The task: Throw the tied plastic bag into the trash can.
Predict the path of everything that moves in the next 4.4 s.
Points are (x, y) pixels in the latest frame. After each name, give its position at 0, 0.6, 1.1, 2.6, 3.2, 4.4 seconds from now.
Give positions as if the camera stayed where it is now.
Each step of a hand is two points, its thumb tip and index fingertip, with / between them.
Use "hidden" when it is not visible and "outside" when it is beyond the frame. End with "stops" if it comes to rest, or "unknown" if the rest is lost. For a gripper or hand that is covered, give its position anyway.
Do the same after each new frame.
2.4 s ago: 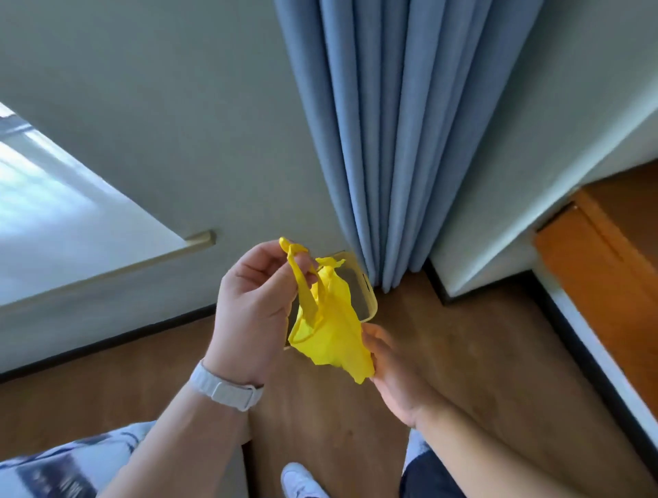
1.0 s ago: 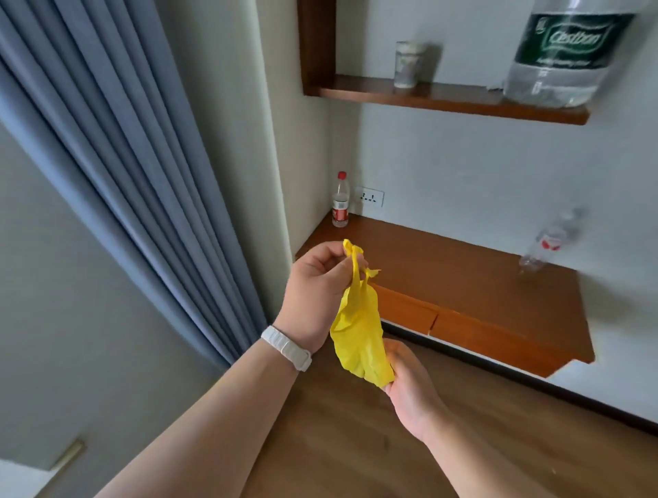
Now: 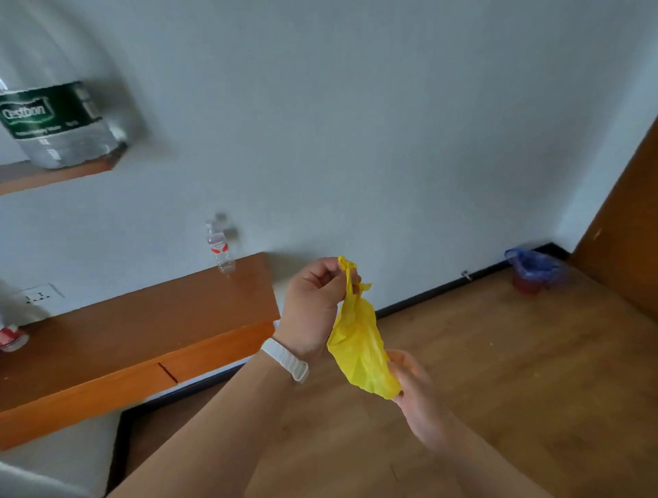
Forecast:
small yellow plastic bag: (360, 341) (491, 277) (511, 220) (627, 161) (642, 135) (561, 231)
left hand: (351, 276)/(356, 275) (503, 215)/(508, 215) (532, 163)/(534, 162) (643, 125)/(648, 122) (651, 107)/(654, 104) (559, 231)/(562, 230)
right hand: (385, 368)/(377, 359) (503, 312)/(493, 314) (521, 257)/(517, 254) (629, 182)/(623, 189) (650, 153)/(645, 153) (561, 245)/(560, 248)

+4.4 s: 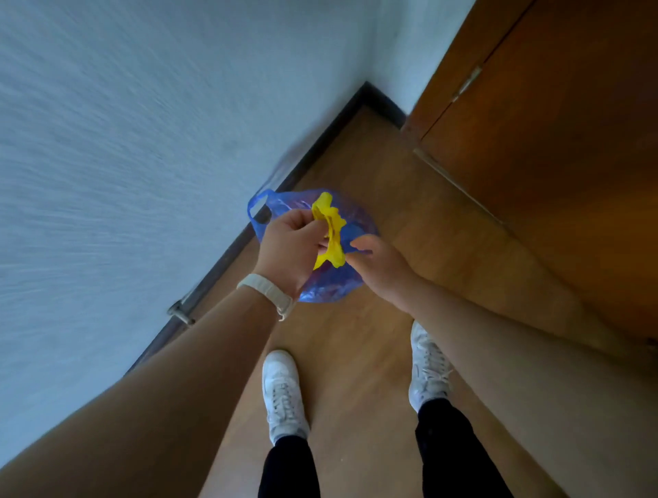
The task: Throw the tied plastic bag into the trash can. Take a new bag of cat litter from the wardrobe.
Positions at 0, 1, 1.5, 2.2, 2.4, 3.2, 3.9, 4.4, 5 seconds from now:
small yellow plastic bag: (329, 234) (314, 259) stops
left hand: (324, 232)/(331, 232) (307, 269)/(296, 230) unknown
right hand: (346, 257)/(349, 249) (384, 276)/(394, 248) unknown

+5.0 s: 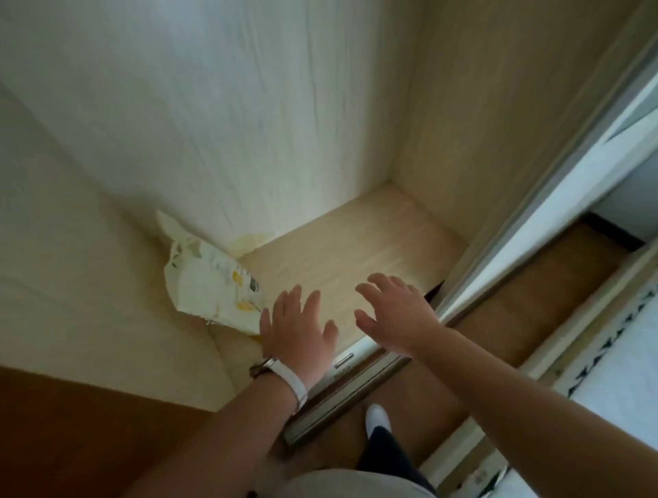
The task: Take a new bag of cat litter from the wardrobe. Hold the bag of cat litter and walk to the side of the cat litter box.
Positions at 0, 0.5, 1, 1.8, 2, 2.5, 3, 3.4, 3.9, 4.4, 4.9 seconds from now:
printed cat litter bag: (211, 282) (211, 282) (213, 273) (285, 289) (310, 290) (347, 251) (349, 265) (326, 325) outside outside hidden
left hand: (331, 316)/(315, 284) (248, 296)/(207, 284) (197, 293)/(190, 303) (264, 241)/(259, 259) (275, 258)/(239, 242) (257, 234)/(239, 248) (287, 258)/(301, 262) (263, 337)/(252, 362) outside unknown
right hand: (354, 309)/(356, 282) (288, 286)/(281, 268) (234, 311)/(231, 290) (283, 262)/(282, 260) (313, 250)/(306, 252) (369, 195)/(380, 210) (364, 205)/(384, 219) (338, 257)/(357, 275) outside unknown

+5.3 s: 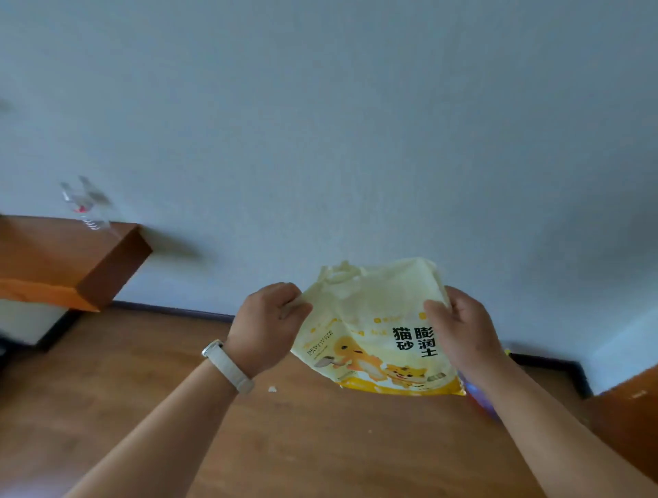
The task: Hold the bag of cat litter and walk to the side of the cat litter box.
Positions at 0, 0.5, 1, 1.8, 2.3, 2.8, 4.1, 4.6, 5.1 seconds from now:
printed cat litter bag: (378, 331) (162, 320) outside outside outside outside outside outside outside
left hand: (306, 304)/(291, 315) (83, 319)/(74, 329) outside outside outside outside outside outside outside
right hand: (430, 304)/(437, 319) (197, 273)/(214, 280) (7, 275)/(23, 284) outside outside outside outside outside outside

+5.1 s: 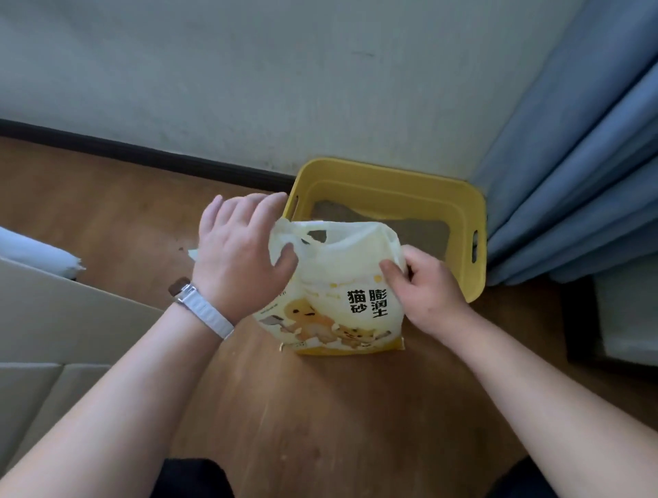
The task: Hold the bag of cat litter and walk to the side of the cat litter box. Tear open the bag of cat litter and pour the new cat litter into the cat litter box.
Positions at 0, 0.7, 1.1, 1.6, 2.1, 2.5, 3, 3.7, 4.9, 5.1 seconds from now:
printed cat litter bag: (331, 290) (332, 297) (327, 301) (329, 302) (327, 311) (326, 316) (326, 319) (328, 320) (316, 332) (314, 325)
left hand: (288, 245)/(280, 201) (298, 245)/(306, 248) (291, 247)/(317, 242) (331, 255)/(322, 244) (346, 272)/(342, 260) (332, 278)/(324, 272) (315, 275)/(327, 278) (317, 274)/(336, 283) (339, 297)/(329, 303) (324, 289)/(328, 296)
right hand: (384, 261)/(402, 280) (379, 272)/(362, 259) (357, 283)/(351, 263) (366, 270)/(386, 285) (371, 275)/(345, 261) (352, 297)/(335, 283) (361, 294)/(375, 310) (369, 299)/(356, 303) (337, 303)/(348, 314) (339, 318)/(356, 328)

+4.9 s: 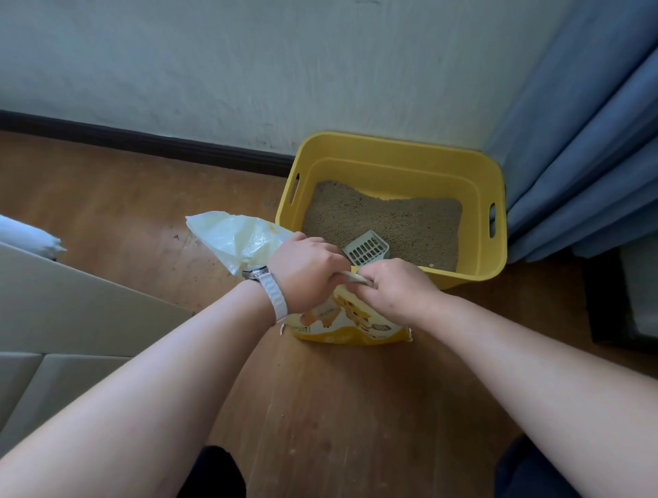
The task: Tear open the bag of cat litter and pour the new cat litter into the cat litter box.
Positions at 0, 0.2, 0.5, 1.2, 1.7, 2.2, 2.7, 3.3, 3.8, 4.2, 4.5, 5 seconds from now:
printed cat litter bag: (325, 312) (323, 305) (325, 306) (329, 313) (330, 317) (323, 307) (314, 298) (313, 298) (330, 307) (377, 263) (434, 209) (438, 181)
pale blue litter scoop: (367, 249) (367, 249) (367, 249) (367, 249) (367, 249) (367, 249) (357, 248) (355, 259) stops
left hand: (350, 273)/(338, 280) (332, 266)/(337, 273) (326, 267)/(333, 276) (355, 287)/(353, 279) (345, 293)/(346, 295) (367, 310)/(363, 279) (346, 312)/(356, 314) (370, 314)/(367, 303) (373, 283)/(370, 279) (406, 210)/(400, 211) (468, 145)/(468, 151) (459, 107)/(460, 116)
right hand: (347, 279)/(360, 292) (350, 295)/(369, 307) (356, 296)/(372, 311) (364, 306)/(380, 305) (369, 320)/(380, 323) (379, 312)/(388, 310) (360, 323)/(373, 311) (368, 314)/(383, 323) (404, 343)/(402, 320) (481, 274)/(482, 261) (493, 242)/(495, 222) (491, 200)/(492, 181)

